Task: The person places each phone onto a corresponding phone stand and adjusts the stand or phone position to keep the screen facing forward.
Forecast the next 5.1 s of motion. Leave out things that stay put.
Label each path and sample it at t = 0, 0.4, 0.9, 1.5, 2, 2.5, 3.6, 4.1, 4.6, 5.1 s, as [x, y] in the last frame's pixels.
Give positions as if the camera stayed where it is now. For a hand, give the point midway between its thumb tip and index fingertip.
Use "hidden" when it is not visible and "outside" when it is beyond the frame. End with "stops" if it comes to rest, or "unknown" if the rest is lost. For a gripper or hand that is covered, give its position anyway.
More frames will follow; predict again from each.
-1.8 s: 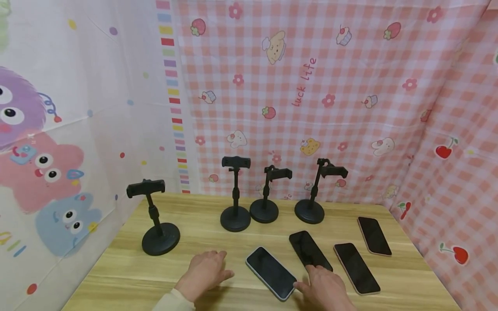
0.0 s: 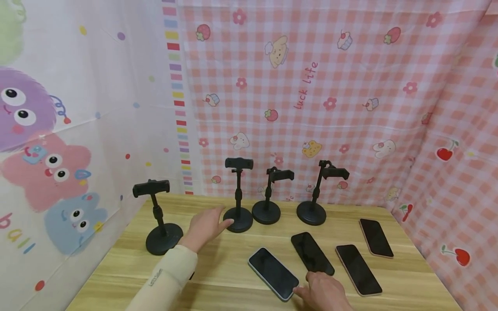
left hand: [229, 212] [228, 194] [228, 170] [234, 158] [237, 160] [237, 161] [237, 167] stops
right hand: [297, 284] [298, 285] [297, 286] [298, 287] [298, 287] [296, 287] [279, 272] [273, 269] [274, 275] [276, 278]

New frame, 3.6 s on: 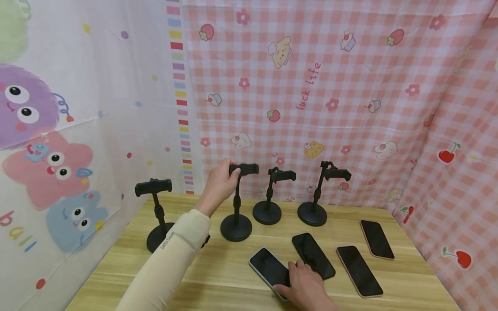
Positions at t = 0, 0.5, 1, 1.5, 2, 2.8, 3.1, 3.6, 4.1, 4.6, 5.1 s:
phone in pale blue case: [273, 273] [273, 273] [272, 272] [272, 272] [272, 272] [269, 262] [269, 251] [270, 236] [271, 226] [268, 214] [264, 200]
right hand: [280, 272] [274, 269] [275, 276] [277, 279] [277, 278] [275, 268] [273, 258] [272, 242] [271, 232] [267, 222] [262, 208]

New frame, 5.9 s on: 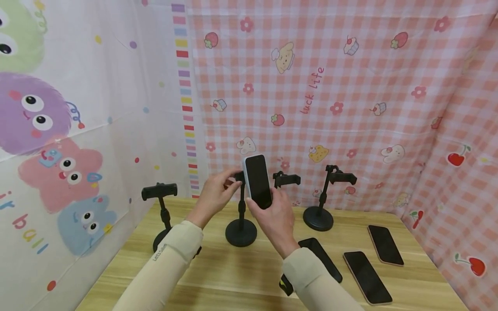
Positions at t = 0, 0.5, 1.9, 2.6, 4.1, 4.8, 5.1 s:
phone in pale blue case: [258, 181] [252, 174] [251, 173] [252, 174] [251, 174] stops
right hand: [256, 191] [249, 185] [248, 183] [250, 183] [250, 183] [258, 169] [256, 171]

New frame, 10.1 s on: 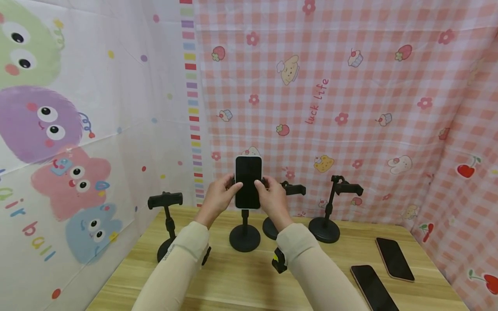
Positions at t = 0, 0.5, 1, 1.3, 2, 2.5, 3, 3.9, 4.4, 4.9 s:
left hand: [242, 179] [242, 179] [242, 179] [242, 178] [238, 185] [237, 200] [237, 217] [256, 235] [263, 235] [257, 236]
right hand: [257, 177] [257, 177] [258, 178] [258, 178] [259, 180] [263, 194] [277, 214] [306, 271] [309, 282] [309, 285]

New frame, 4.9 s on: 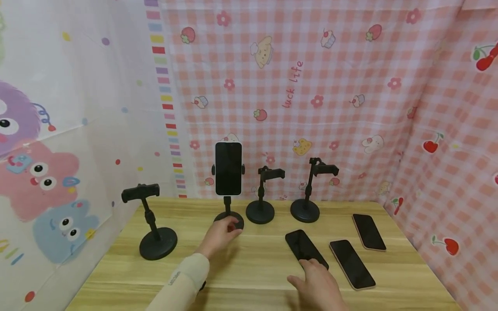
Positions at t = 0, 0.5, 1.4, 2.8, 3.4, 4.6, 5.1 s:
black phone stand: [150, 220] [150, 220] [150, 220] [165, 221] [196, 224] [228, 232] [230, 232]
left hand: [239, 222] [221, 224] [167, 228] [171, 220] [201, 221] [231, 230] [233, 231]

